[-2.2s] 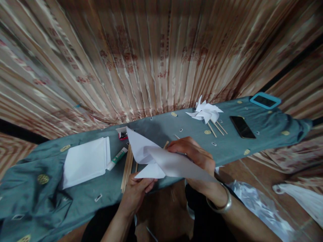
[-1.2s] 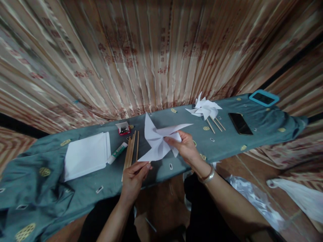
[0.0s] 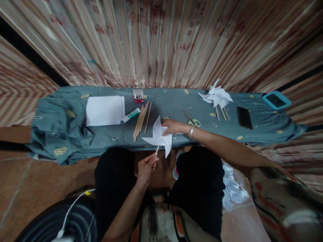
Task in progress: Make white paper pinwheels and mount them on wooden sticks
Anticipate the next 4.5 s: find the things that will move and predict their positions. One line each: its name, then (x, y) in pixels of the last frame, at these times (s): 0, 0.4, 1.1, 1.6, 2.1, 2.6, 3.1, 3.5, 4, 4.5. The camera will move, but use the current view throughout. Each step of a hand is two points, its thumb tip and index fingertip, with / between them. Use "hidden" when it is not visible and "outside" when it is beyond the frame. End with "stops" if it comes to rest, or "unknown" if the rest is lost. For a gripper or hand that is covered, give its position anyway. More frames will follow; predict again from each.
white paper pinwheel on a wooden stick: (160, 136) (160, 137) (161, 136) (160, 135) (160, 136) (160, 135) (161, 135) (161, 134) (160, 127) (167, 89)
left hand: (159, 156)/(157, 154) (160, 156)/(159, 154) (160, 155)/(160, 154) (160, 153)/(160, 154) (159, 152)/(160, 155) (159, 153)/(160, 154) (160, 154)/(158, 154) (160, 153)/(158, 153) (159, 148)/(157, 147) (166, 113)/(162, 113)
right hand: (164, 136)/(164, 135) (164, 136)/(164, 135) (164, 135)/(165, 134) (163, 135)/(164, 135) (164, 134)/(164, 135) (163, 135)/(164, 135) (164, 135)/(164, 132) (163, 133)/(166, 131) (178, 125)/(179, 120) (192, 99)/(190, 98)

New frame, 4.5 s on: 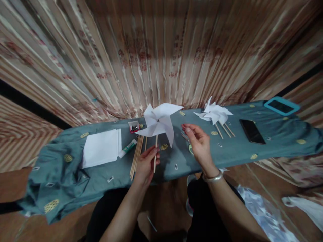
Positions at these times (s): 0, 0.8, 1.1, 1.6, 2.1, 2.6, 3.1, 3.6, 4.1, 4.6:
white paper pinwheel on a wooden stick: (158, 122) (165, 122) (164, 122) (165, 123) (165, 123) (170, 126) (168, 124) (166, 124) stops
left hand: (160, 149)/(158, 146) (164, 143)/(162, 142) (164, 144)/(162, 142) (166, 146)/(163, 142) (165, 147)/(163, 143) (167, 150)/(165, 146) (167, 148)/(165, 145) (166, 147)/(163, 144) stops
right hand: (185, 130)/(183, 128) (175, 132)/(175, 131) (170, 137)/(172, 133) (170, 140)/(171, 135) (171, 139)/(170, 139) (189, 128)/(189, 124) (186, 130)/(187, 127) (183, 132)/(182, 130) (179, 134)/(177, 135) (180, 134)/(177, 138)

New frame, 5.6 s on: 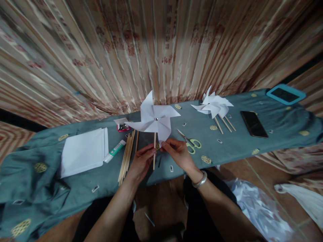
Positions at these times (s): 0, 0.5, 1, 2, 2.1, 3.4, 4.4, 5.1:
white paper pinwheel on a wooden stick: (156, 120) (157, 121) (164, 124) (162, 123) (162, 123) stops
right hand: (160, 143)/(162, 152) (160, 145)/(160, 152) (190, 122)/(190, 120) (181, 128)/(182, 126) (180, 129)/(181, 127) (165, 139)/(167, 140) (158, 144)/(159, 143) (183, 125)/(183, 121)

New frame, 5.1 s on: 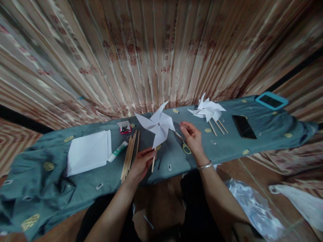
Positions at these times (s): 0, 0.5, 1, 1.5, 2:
right hand: (180, 127)/(180, 124) (175, 129)/(177, 126) (175, 131)/(176, 127) (172, 132)/(174, 130) (170, 134)/(171, 132)

